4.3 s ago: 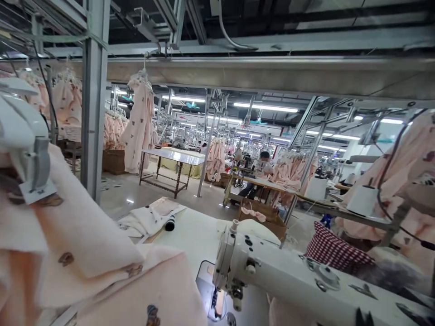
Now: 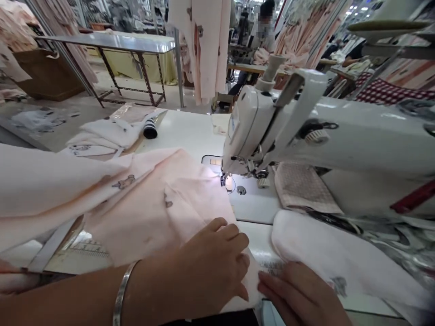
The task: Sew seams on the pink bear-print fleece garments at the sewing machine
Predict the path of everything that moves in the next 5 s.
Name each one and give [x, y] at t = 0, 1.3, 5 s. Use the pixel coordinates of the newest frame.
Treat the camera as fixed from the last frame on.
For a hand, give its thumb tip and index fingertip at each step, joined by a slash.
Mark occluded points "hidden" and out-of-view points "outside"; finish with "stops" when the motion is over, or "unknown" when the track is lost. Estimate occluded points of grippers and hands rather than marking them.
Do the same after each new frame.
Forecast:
pink bear-print fleece garment: [160, 208] [170, 195] [160, 211]
left hand: [253, 290]/[244, 263] [211, 182]/[218, 165] [209, 187]/[213, 190]
right hand: [273, 286]/[262, 277] [234, 212]/[223, 208] unknown

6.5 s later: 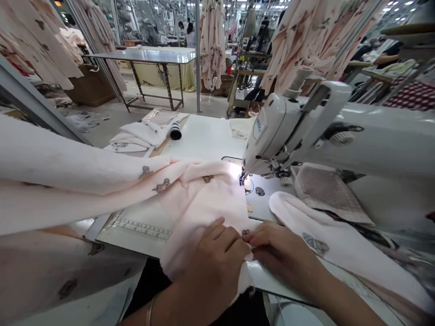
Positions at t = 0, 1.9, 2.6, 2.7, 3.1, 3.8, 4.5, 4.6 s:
pink bear-print fleece garment: [194, 204] [192, 190] [186, 162] [186, 160] [171, 178] [181, 217] [172, 250] [177, 266]
left hand: [238, 252]/[251, 259] [245, 238]/[250, 215] [238, 171]/[234, 170] [239, 171]/[236, 168] [228, 206]/[224, 183] [232, 177]/[227, 171] [215, 257]/[205, 245] [216, 262]/[210, 257]
right hand: [253, 248]/[252, 248] [263, 251]/[248, 250] [249, 197]/[243, 192] [248, 197]/[242, 193] [244, 246]/[231, 226] [250, 283]/[242, 280] unknown

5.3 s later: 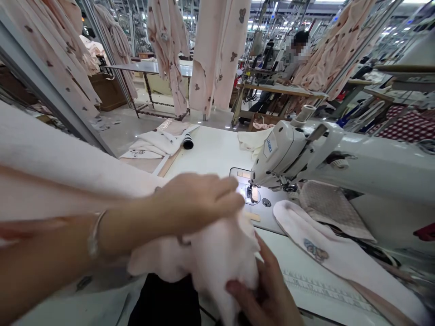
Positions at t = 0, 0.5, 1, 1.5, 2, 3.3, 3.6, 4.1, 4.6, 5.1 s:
pink bear-print fleece garment: [197, 244] [196, 214] [202, 233] [203, 227] [205, 232] [210, 224] [204, 211] [207, 210] [207, 201] [210, 194]
left hand: [230, 201]/[231, 206] [240, 207]/[245, 205] [232, 197]/[238, 192] [235, 198]/[235, 201] [239, 201]/[236, 204] [249, 212]/[251, 202] [245, 225]/[244, 226] [249, 228]/[254, 218] [253, 209]/[249, 203] [247, 191]/[249, 195]
right hand: [243, 275]/[254, 232] [250, 246]/[244, 227] [251, 246]/[239, 232] [246, 241]/[238, 228] [258, 268]/[248, 254] [256, 227]/[250, 218] [260, 246]/[249, 238] [259, 248]/[248, 241] [258, 228]/[248, 222] [259, 223]/[252, 214]

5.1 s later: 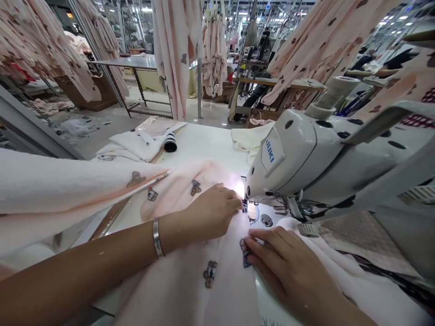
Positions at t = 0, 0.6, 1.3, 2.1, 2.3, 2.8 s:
pink bear-print fleece garment: [190, 213] [191, 195] [194, 187] [196, 187] [196, 189] [199, 181]
left hand: [238, 208]/[241, 212] [242, 173]/[249, 171] [234, 238]/[233, 231] [232, 243]/[234, 239] [235, 246]/[233, 244] [240, 218]/[244, 199]
right hand: [255, 255]/[246, 241] [269, 229]/[255, 219] [246, 245]/[239, 235] [249, 242]/[243, 241] [249, 243]/[243, 244] [254, 227]/[243, 223]

